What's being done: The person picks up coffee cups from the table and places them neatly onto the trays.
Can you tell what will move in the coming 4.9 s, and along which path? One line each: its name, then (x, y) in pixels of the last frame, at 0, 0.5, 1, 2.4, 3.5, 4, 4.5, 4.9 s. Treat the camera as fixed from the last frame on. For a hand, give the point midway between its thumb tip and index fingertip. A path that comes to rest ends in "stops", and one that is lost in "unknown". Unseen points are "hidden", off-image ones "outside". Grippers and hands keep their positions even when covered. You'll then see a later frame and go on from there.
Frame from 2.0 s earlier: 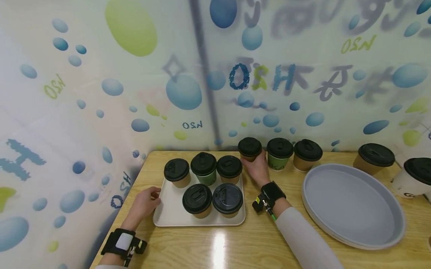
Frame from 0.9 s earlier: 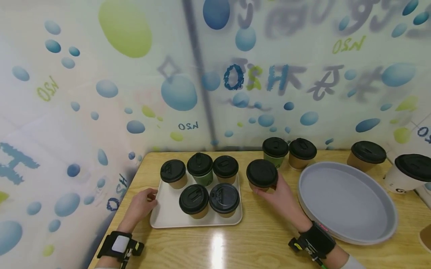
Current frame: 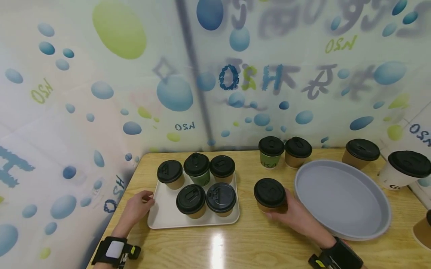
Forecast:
brown paper cup with black lid: (269, 196) (269, 196) (269, 196) (270, 195) (248, 184) (198, 169) (165, 172) (151, 183)
left hand: (148, 197) (153, 183) (230, 199) (265, 191) (244, 182) (196, 169) (162, 171) (146, 180)
right hand: (268, 199) (287, 188) (297, 176) (301, 174) (299, 175) stops

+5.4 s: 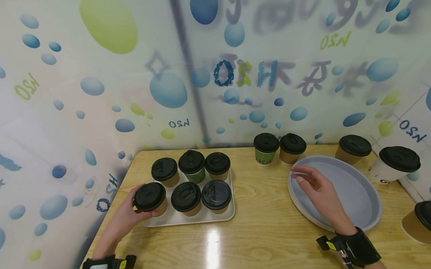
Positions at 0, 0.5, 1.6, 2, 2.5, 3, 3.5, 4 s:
brown paper cup with black lid: (152, 200) (155, 199) (155, 198) (149, 196) (138, 191) stops
white rectangular tray: (189, 199) (189, 199) (190, 198) (183, 196) (171, 191) stops
left hand: (146, 197) (145, 194) (142, 209) (137, 207) unknown
right hand: (292, 173) (292, 173) (238, 208) (228, 209) (214, 204) (227, 198) (266, 187) (291, 187)

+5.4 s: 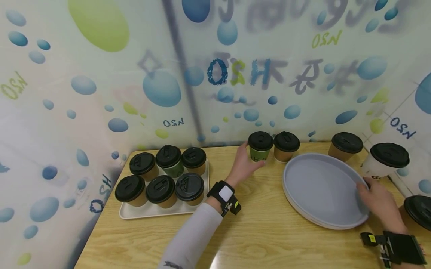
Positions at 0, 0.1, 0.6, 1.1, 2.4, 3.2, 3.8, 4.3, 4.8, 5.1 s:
green paper cup with black lid: (260, 146) (260, 146) (260, 145) (260, 146) (303, 167) (300, 167) (302, 164) (304, 160) (308, 157) (308, 157)
left hand: (253, 150) (254, 148) (253, 144) (255, 144) (298, 165) (290, 167) (268, 168) (272, 150) (277, 143) (280, 144)
right hand: (361, 180) (362, 181) (364, 182) (365, 183) (365, 184) (364, 183) (367, 187) (365, 182) (364, 190) (367, 183)

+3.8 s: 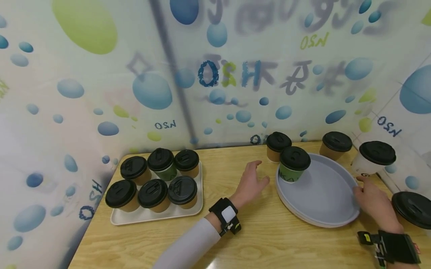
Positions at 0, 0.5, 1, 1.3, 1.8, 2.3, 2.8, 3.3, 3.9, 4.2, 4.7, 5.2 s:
green paper cup with black lid: (294, 164) (296, 160) (299, 157) (300, 157) (302, 156) (303, 154) (303, 154) (303, 154) (303, 154) (303, 154) (299, 152) (266, 147)
brown paper cup with black lid: (277, 146) (277, 146) (277, 145) (278, 144) (269, 147) (277, 158) (292, 169) (291, 172) (292, 173) (292, 173) (285, 170) (255, 165)
round gray tray: (318, 190) (318, 189) (318, 189) (319, 189) (318, 189) (318, 190) (319, 190) (319, 189) (318, 190) (318, 190) (311, 188) (279, 179)
left hand: (261, 168) (264, 151) (270, 144) (272, 144) (263, 147) (271, 158) (284, 169) (282, 172) (288, 208) (291, 211) (282, 208) (258, 202)
right hand: (357, 185) (355, 180) (354, 188) (356, 181) (354, 182) (355, 184) (355, 185) (355, 184) (356, 176) (375, 177) (355, 190) (315, 178)

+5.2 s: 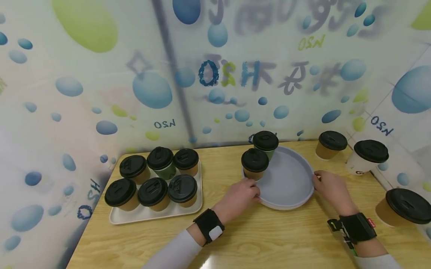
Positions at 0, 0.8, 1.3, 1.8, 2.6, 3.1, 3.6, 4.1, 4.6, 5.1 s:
brown paper cup with black lid: (403, 207) (403, 207) (403, 207) (401, 205) (320, 153) (291, 148) (287, 149) (286, 150) (285, 150) (282, 149)
left hand: (258, 200) (247, 190) (245, 187) (251, 195) (253, 199) (253, 199) (253, 199) (253, 199) (253, 200) (260, 207)
right hand: (312, 176) (395, 180) (421, 191) (409, 195) (320, 148) (290, 143) (285, 144) (284, 146) (283, 145) (297, 148)

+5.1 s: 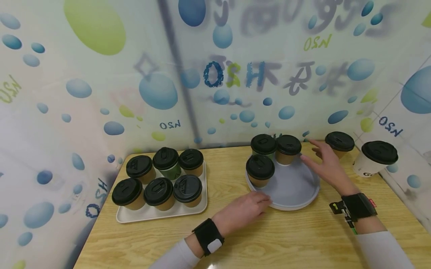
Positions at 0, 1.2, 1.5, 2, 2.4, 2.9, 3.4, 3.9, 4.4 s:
green paper cup with black lid: (263, 148) (260, 151) (258, 154) (257, 159) stops
brown paper cup with black lid: (260, 170) (263, 175) (266, 178) (271, 182) stops
brown paper cup with black lid: (288, 149) (282, 149) (279, 148) (274, 148) stops
white paper cup with black lid: (374, 158) (374, 158) (374, 158) (374, 158) (374, 158) (373, 159) (376, 159) (367, 152) (343, 151)
left hand: (265, 208) (242, 179) (243, 184) (246, 190) stops
right hand: (303, 149) (329, 155) (340, 155) (383, 153) (386, 153) (379, 155) (381, 155) (371, 150) (347, 149)

